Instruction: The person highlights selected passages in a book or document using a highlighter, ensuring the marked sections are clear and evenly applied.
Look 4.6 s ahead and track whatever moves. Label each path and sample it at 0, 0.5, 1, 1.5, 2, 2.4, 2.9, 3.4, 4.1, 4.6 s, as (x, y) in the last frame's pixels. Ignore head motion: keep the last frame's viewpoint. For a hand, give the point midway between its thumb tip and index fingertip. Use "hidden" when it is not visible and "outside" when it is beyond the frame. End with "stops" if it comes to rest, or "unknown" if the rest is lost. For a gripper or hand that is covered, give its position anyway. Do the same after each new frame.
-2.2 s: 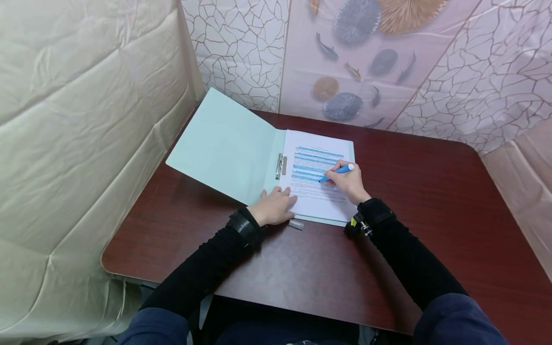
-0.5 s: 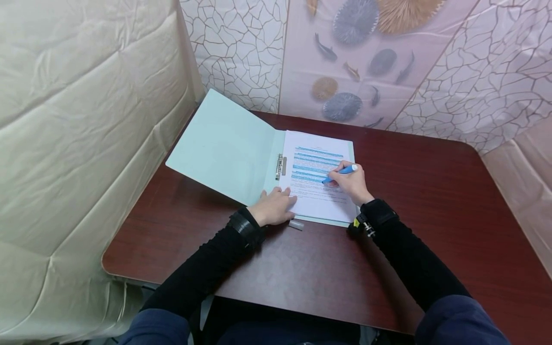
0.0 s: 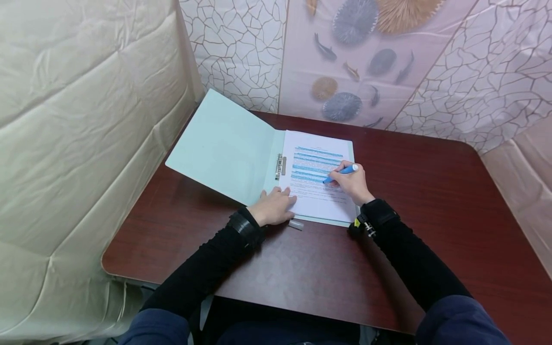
blue highlighter: (342, 173) (342, 174) (344, 173) (344, 174) (346, 174) (348, 174) (350, 174) (352, 174) stops
right hand: (338, 175) (339, 176) (341, 175) (342, 176) (343, 176) (345, 176) (346, 176) (348, 176) stops

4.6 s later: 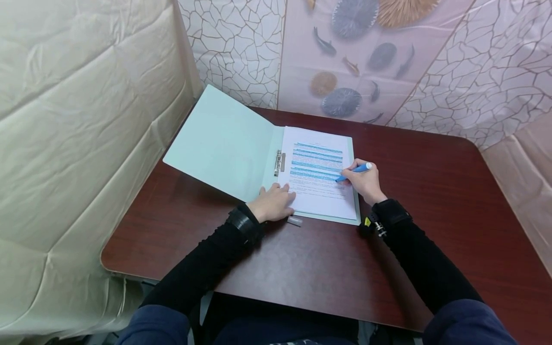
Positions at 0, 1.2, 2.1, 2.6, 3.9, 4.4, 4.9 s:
blue highlighter: (355, 172) (359, 172) (362, 172) (374, 165) (381, 169) (386, 169) (392, 166)
left hand: (300, 203) (300, 203) (300, 203) (299, 204) (303, 204) (305, 200) (300, 186)
right hand: (351, 173) (355, 174) (357, 174) (368, 163) (375, 166) (379, 165) (385, 160)

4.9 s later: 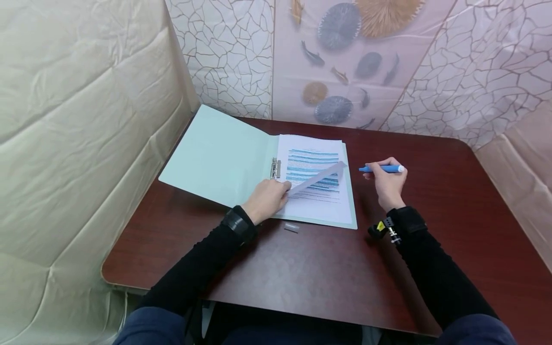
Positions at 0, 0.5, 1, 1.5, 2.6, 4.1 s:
blue highlighter: (382, 169) (380, 170) (376, 169) (373, 170) (328, 146) (305, 147)
top sheet of highlighted paper: (312, 167) (293, 151) (267, 153) (257, 162) (251, 167) (251, 167)
left hand: (294, 192) (275, 191) (266, 199) (278, 200) (295, 197) (293, 198)
right hand: (375, 163) (374, 165) (371, 166) (367, 166) (325, 143) (304, 145)

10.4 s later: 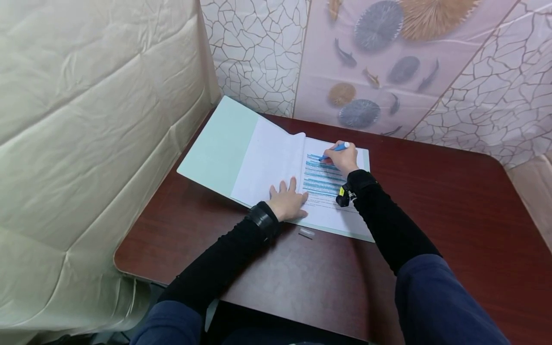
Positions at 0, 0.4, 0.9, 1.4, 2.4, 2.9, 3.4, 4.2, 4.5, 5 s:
blue highlighter: (335, 151) (335, 151) (337, 151) (339, 152) (340, 152) (342, 152) stops

